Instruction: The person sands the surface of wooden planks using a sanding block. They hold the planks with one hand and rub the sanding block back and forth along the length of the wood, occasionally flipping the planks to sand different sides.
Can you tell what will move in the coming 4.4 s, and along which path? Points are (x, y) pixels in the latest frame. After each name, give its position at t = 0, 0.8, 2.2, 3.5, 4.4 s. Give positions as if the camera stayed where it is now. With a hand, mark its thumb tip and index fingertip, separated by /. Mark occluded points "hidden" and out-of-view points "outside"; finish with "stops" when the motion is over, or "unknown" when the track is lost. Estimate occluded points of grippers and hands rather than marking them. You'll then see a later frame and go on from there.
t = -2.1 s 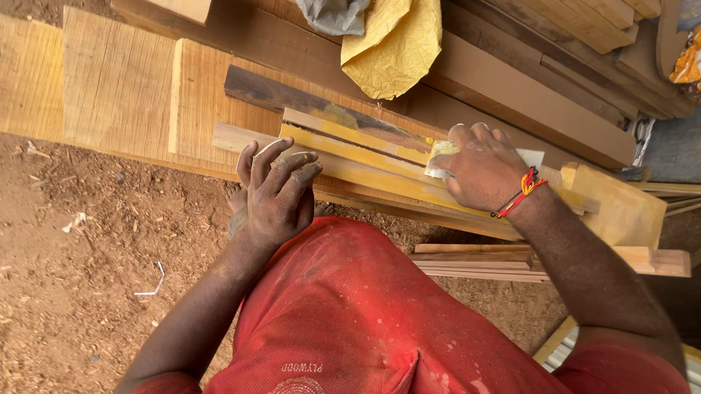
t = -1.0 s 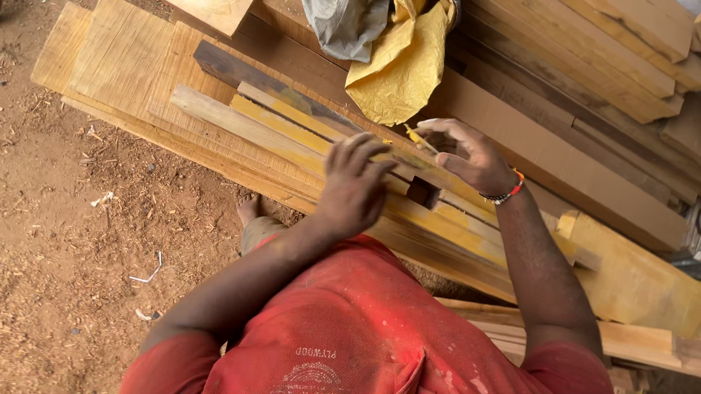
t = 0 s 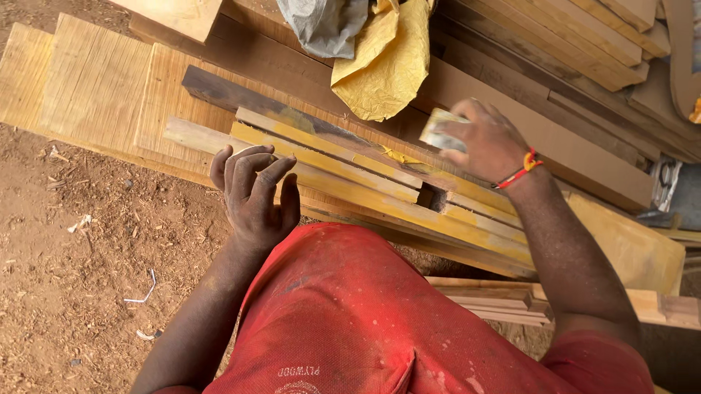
metal putty scraper: (451, 132) (451, 159) (496, 226) (507, 227) (389, 156)
left hand: (289, 172)/(291, 157) (288, 173)/(294, 159) (388, 218)/(411, 173) (445, 195)/(436, 164) (220, 171)/(221, 158)
right hand: (444, 156)/(435, 132) (422, 171)/(407, 168) (480, 234)/(495, 211) (514, 240)/(534, 216) (387, 151)/(374, 117)

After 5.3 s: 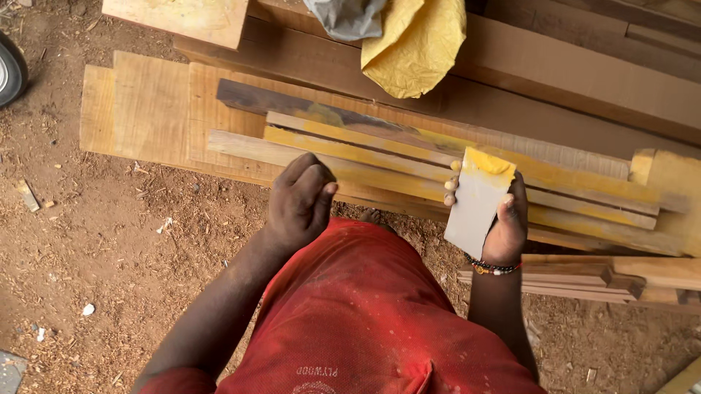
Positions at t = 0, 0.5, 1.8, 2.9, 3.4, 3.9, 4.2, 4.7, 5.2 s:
metal putty scraper: (479, 202) (459, 235) (381, 196) (427, 203) (360, 194) (293, 226) (321, 262) (341, 269) (362, 268)
long mortised wooden plank assembly: (444, 170) (444, 170) (385, 128) (369, 109) (347, 96) (346, 94) (371, 113) (417, 175) (417, 175)
left hand: (334, 181)/(326, 186) (389, 188)/(365, 193) (243, 110)/(238, 110) (242, 114)/(238, 112) (232, 104)/(227, 104) (227, 103)/(232, 93) (228, 115)/(237, 114) (230, 147)/(247, 146) (235, 156)/(251, 139)
right hand: (510, 200)/(489, 159) (488, 229)/(464, 196) (367, 188)/(384, 176) (413, 178)/(428, 178) (347, 164)/(358, 168) (282, 193)/(293, 192) (323, 240)/(337, 218) (346, 255)/(353, 234) (359, 261)/(367, 244)

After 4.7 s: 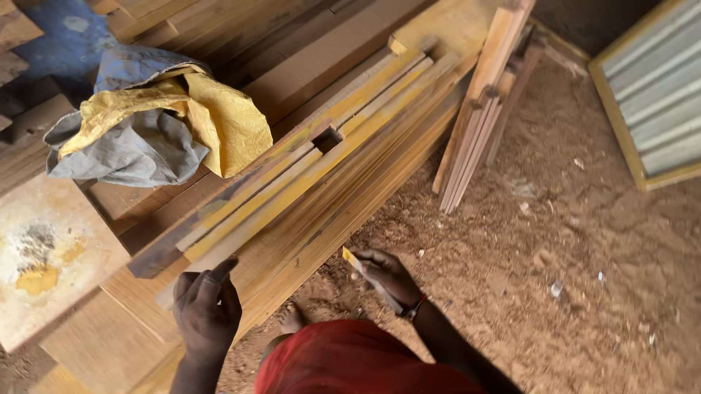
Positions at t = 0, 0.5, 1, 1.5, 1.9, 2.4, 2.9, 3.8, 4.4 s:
metal putty scraper: (372, 280) (383, 267) (387, 273) (362, 271) (338, 275) (333, 291) (341, 295) (344, 284) (274, 304)
long mortised wooden plank assembly: (312, 153) (312, 153) (330, 120) (329, 164) (281, 171) (240, 158) (255, 151) (248, 177) (213, 177)
left hand: (221, 275)/(231, 259) (230, 284)/(227, 263) (208, 236)/(173, 220) (236, 309)/(211, 307) (179, 294)/(181, 308) (180, 311)/(126, 272) (154, 302)/(125, 274) (137, 303)/(133, 284) (151, 300)/(148, 289)
right hand: (364, 267)/(353, 255) (376, 264)/(368, 251) (381, 272)/(376, 253) (353, 269)/(353, 253) (333, 280)/(334, 265) (327, 296)/(328, 281) (333, 303)/(332, 287) (342, 268)/(328, 254) (273, 294)/(262, 276)

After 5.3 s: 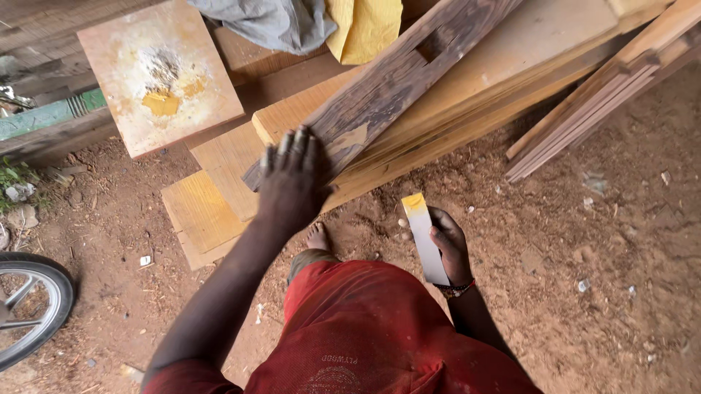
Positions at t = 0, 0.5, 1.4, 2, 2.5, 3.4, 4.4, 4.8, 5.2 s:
metal putty scraper: (426, 240) (478, 242) (411, 196) (347, 177) (343, 164) (394, 157) (367, 147) (398, 138) (424, 120)
long mortised wooden plank assembly: (416, 68) (421, 59) (431, 67) (399, 50) (391, 45) (400, 56) (387, 57) (387, 61) (395, 60)
left hand: (332, 186)/(307, 130) (474, 72)/(452, 22) (304, 182)/(285, 140) (294, 146)/(301, 116) (304, 147)/(309, 121) (305, 151)/(312, 125) (290, 151)/(296, 126) stops
right hand: (433, 230)/(422, 208) (482, 227)/(471, 213) (425, 183)/(399, 165) (350, 196)/(347, 167) (349, 183)/(345, 155) (391, 169)/(390, 142) (357, 182)/(336, 171) (386, 173)/(364, 164) (407, 154)/(390, 148)

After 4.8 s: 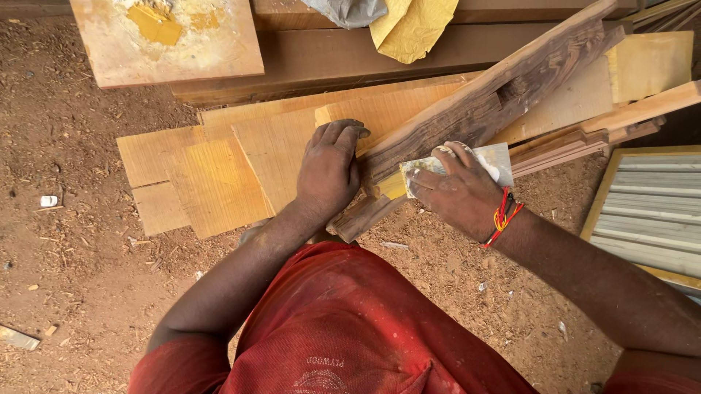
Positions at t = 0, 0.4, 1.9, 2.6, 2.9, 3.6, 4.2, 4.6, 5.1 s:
metal putty scraper: (457, 170) (480, 158) (476, 158) (462, 180) (449, 201) (449, 180) (457, 202) (436, 205) (463, 171)
long mortised wooden plank assembly: (493, 105) (499, 105) (494, 110) (488, 106) (488, 109) (481, 106) (485, 105) (486, 108) (481, 115)
left hand: (347, 158)/(361, 132) (348, 158)/(362, 132) (408, 152)/(414, 117) (410, 149)/(412, 117) (409, 145)/(408, 117) (401, 144)/(406, 116) (399, 146)/(402, 117) (401, 150)/(405, 119) (399, 154)/(404, 124)
right hand: (434, 198)/(412, 183) (454, 183)/(436, 171) (466, 146)/(466, 144) (449, 189)/(455, 158) (440, 212)/(449, 181) (437, 166)/(440, 168) (450, 209)/(446, 185) (419, 207)/(436, 180) (454, 162)/(465, 156)

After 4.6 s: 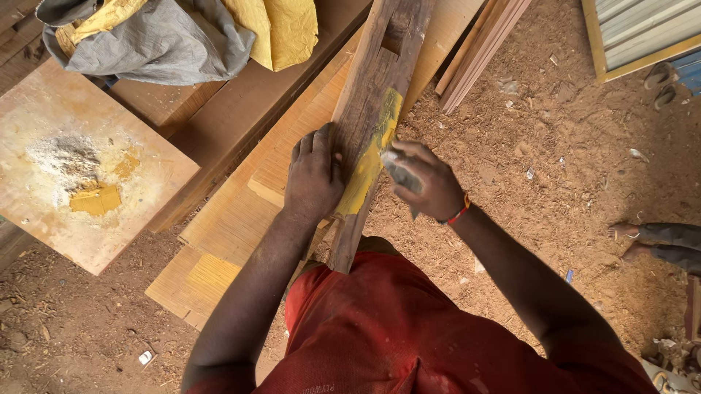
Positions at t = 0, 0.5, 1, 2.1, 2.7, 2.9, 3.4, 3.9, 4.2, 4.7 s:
metal putty scraper: (403, 177) (411, 126) (408, 191) (439, 104) (431, 80) (443, 57) (455, 39) (449, 22) (440, 49) (427, 94)
long mortised wooden plank assembly: (387, 62) (386, 72) (381, 85) (391, 60) (400, 47) (398, 50) (401, 49) (394, 57) (390, 59) (387, 57)
left hand: (337, 153)/(323, 123) (338, 157)/(325, 127) (343, 158)/(332, 126) (331, 151)/(324, 122) (329, 145)/(313, 118) stops
right hand: (389, 188)/(387, 156) (396, 125)/(405, 110) (383, 186)/(386, 176) (433, 117)/(424, 87) (435, 92)/(419, 68) (442, 72)/(427, 54) (460, 53)/(444, 32) (429, 11)/(444, 16) (419, 40)/(433, 43) (403, 89)/(408, 90)

